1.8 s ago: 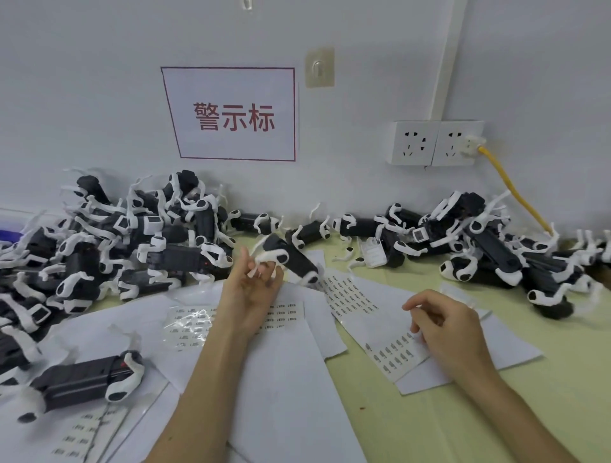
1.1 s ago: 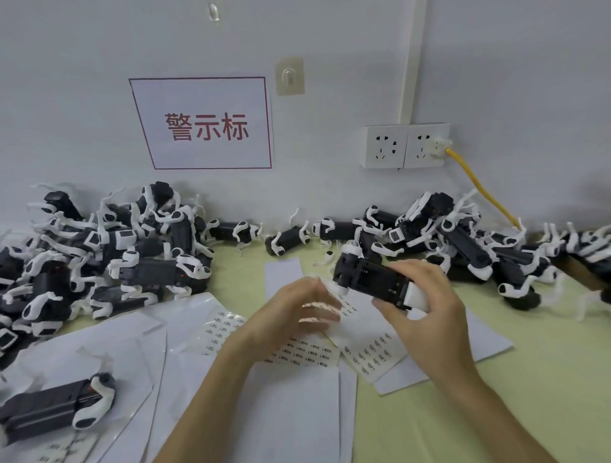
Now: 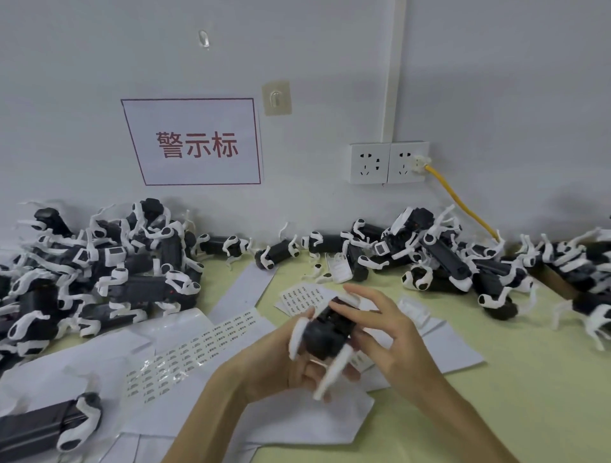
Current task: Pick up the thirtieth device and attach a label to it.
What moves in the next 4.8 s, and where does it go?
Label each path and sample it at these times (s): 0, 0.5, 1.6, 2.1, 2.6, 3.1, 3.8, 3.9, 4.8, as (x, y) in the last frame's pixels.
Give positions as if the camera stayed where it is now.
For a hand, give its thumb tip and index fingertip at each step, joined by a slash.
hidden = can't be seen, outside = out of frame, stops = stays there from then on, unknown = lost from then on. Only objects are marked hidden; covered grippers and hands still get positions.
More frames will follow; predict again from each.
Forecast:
black robot dog toy with white legs: (329, 331) (288, 309) (304, 344) (307, 346) (310, 347) (311, 347) (310, 347) (310, 347) (300, 335)
partly used label sheet: (310, 307) (310, 307) (336, 321) (335, 324) (336, 330) stops
left hand: (325, 305)/(359, 338) (296, 297)/(308, 299) (329, 334)/(338, 322) unknown
right hand: (349, 332)/(331, 302) (354, 331)/(326, 305) (362, 332)/(359, 317) (335, 340)/(331, 328) (337, 346)/(341, 340) (340, 347)/(349, 344) (340, 341)/(339, 340) (340, 340)/(339, 340) (363, 320)/(342, 309)

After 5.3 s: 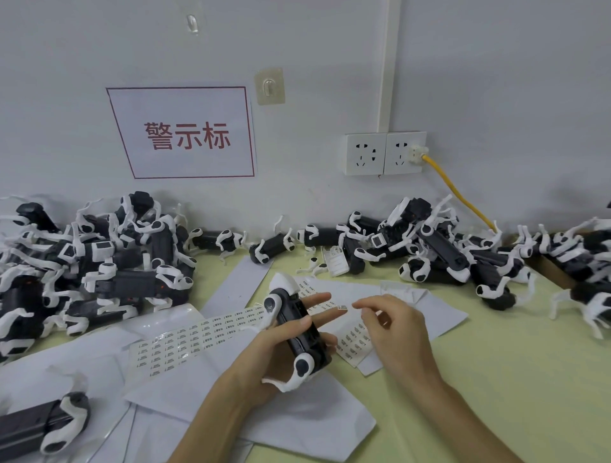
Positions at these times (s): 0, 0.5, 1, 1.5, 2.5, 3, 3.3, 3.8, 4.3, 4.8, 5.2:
black robot dog toy with white legs: (297, 329) (308, 334) (296, 307) (362, 262) (323, 320) (333, 324) (334, 325) (334, 326) stops
left hand: (321, 323)/(334, 298) (332, 328)/(338, 305) (290, 287)/(306, 273) (261, 276)/(285, 274) (342, 327)/(337, 309) (356, 337)/(340, 311) (357, 337)/(340, 312) (356, 336)/(340, 312) (355, 339)/(339, 313) (359, 340)/(341, 311) (355, 343)/(351, 312)
right hand: (365, 307)/(350, 305) (352, 321)/(352, 319) (307, 343)/(326, 288) (385, 275)/(397, 254) (344, 307)/(342, 303) (344, 310)/(343, 311) (347, 309)/(346, 313) (346, 309)/(345, 313) (345, 313)/(348, 319) (344, 312)/(354, 321) (342, 311)/(344, 311)

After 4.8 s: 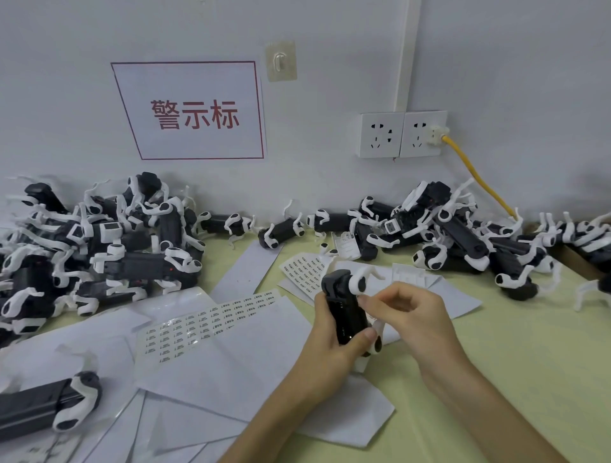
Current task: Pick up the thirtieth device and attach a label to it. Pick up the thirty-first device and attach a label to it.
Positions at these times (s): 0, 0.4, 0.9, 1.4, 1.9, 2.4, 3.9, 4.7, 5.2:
black robot dog toy with white legs: (348, 311) (352, 314) (349, 318) (328, 313) (327, 313) (318, 319) (461, 224) hidden hidden
left hand: (374, 328)/(354, 297) (370, 330)/(364, 299) (367, 318)/(365, 296) (336, 292)/(343, 295) (332, 286)/(344, 294) (328, 291)/(341, 308) (241, 265)/(278, 277) (166, 260)/(187, 246) (174, 257)/(184, 244)
right hand: (358, 299)/(368, 308) (356, 297)/(358, 297) (355, 303)/(362, 311) (342, 315)/(333, 299) (339, 315)/(333, 295) (328, 340)/(318, 297) (483, 245)/(472, 241) (430, 264)/(411, 268) (416, 271)/(400, 275)

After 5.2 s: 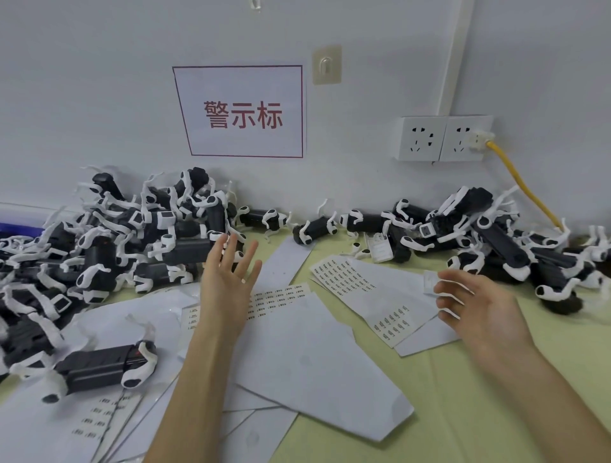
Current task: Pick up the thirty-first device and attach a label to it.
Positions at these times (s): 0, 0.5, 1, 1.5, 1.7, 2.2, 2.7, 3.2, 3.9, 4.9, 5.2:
black robot dog toy with white legs: (191, 250) (349, 307) (425, 264) (328, 281) (326, 288) (343, 305) (343, 305) (348, 307) (341, 301) (345, 299) (347, 299)
partly used label sheet: (366, 299) (366, 299) (366, 299) (366, 299) (373, 299) (384, 297) (380, 297) (384, 298) (395, 303) stops
left hand: (222, 245)/(230, 234) (395, 308)/(394, 332) (401, 322)/(406, 330) (344, 269)/(352, 273) (350, 278)/(352, 282) (369, 289)/(379, 292) (366, 283)/(376, 288) (374, 288)/(389, 291) (367, 282)/(377, 287) (366, 278)/(387, 279) (372, 281)/(385, 285)
right hand: (453, 275)/(437, 277) (409, 288)/(379, 290) (442, 273)/(439, 271) (386, 312)/(384, 278) (372, 340)/(378, 298) (385, 316)/(385, 297) (390, 304)/(381, 295) (383, 316)/(387, 306) (395, 306)/(397, 302) (409, 291)/(404, 288) (402, 296)/(396, 284)

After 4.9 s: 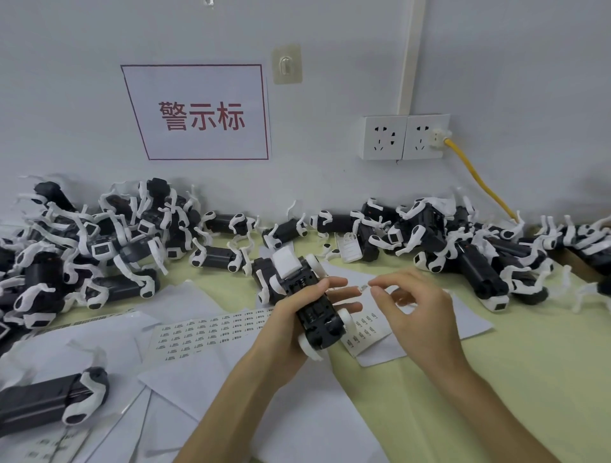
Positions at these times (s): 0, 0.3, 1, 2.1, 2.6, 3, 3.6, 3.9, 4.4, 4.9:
black robot dog toy with white legs: (310, 304) (313, 304) (312, 303) (353, 250) (353, 316) (341, 325) (345, 317) (349, 319) (353, 319) (355, 320)
left hand: (330, 281)/(352, 280) (337, 284)/(350, 286) (336, 288)/(339, 290) (326, 274)/(348, 299) (330, 275)/(342, 289) (361, 311)/(358, 304) (368, 329)/(348, 284) (372, 329)/(348, 284) (377, 331)/(349, 282) (380, 332)/(347, 280)
right hand: (376, 291)/(371, 288) (369, 296)/(362, 284) (366, 310)/(364, 311) (387, 267)/(409, 244) (376, 284)/(377, 267) (370, 284)/(373, 263) (359, 295)/(358, 297) (358, 300)/(359, 301) (360, 297)/(362, 300) (361, 296)/(363, 302)

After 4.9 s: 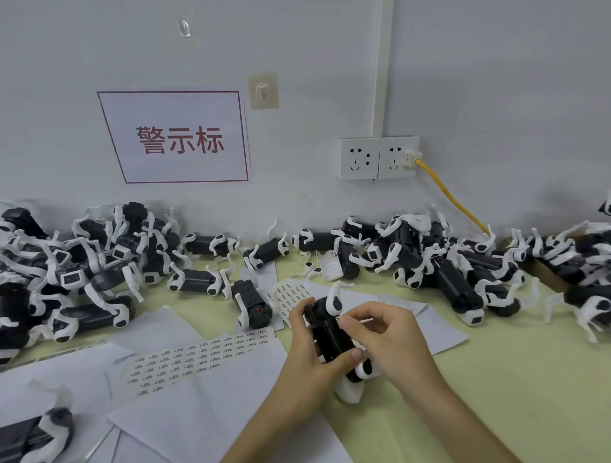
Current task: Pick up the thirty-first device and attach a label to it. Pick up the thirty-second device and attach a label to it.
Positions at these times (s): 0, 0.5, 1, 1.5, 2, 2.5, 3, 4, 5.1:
black robot dog toy with white legs: (334, 342) (335, 341) (336, 341) (335, 344) (327, 355) (324, 351) (334, 344) (469, 222) (542, 267)
black robot dog toy with white legs: (251, 304) (251, 304) (251, 304) (251, 304) (251, 304) (251, 304) (251, 304) (251, 303) (343, 290)
left hand: (359, 353)/(326, 301) (358, 354)/(322, 300) (359, 355)/(327, 301) (355, 356)/(338, 304) (345, 364)/(347, 317) (337, 338)/(340, 316) (346, 343)/(341, 310) (257, 307)/(234, 284) (308, 302)/(313, 298)
right hand: (340, 317)/(341, 323) (340, 320)/(342, 326) (339, 321)/(369, 337) (331, 321)/(337, 321) (335, 333)/(336, 334) (343, 333)/(356, 338) (362, 297)/(404, 324) (498, 254)/(445, 246) (346, 318)/(353, 284)

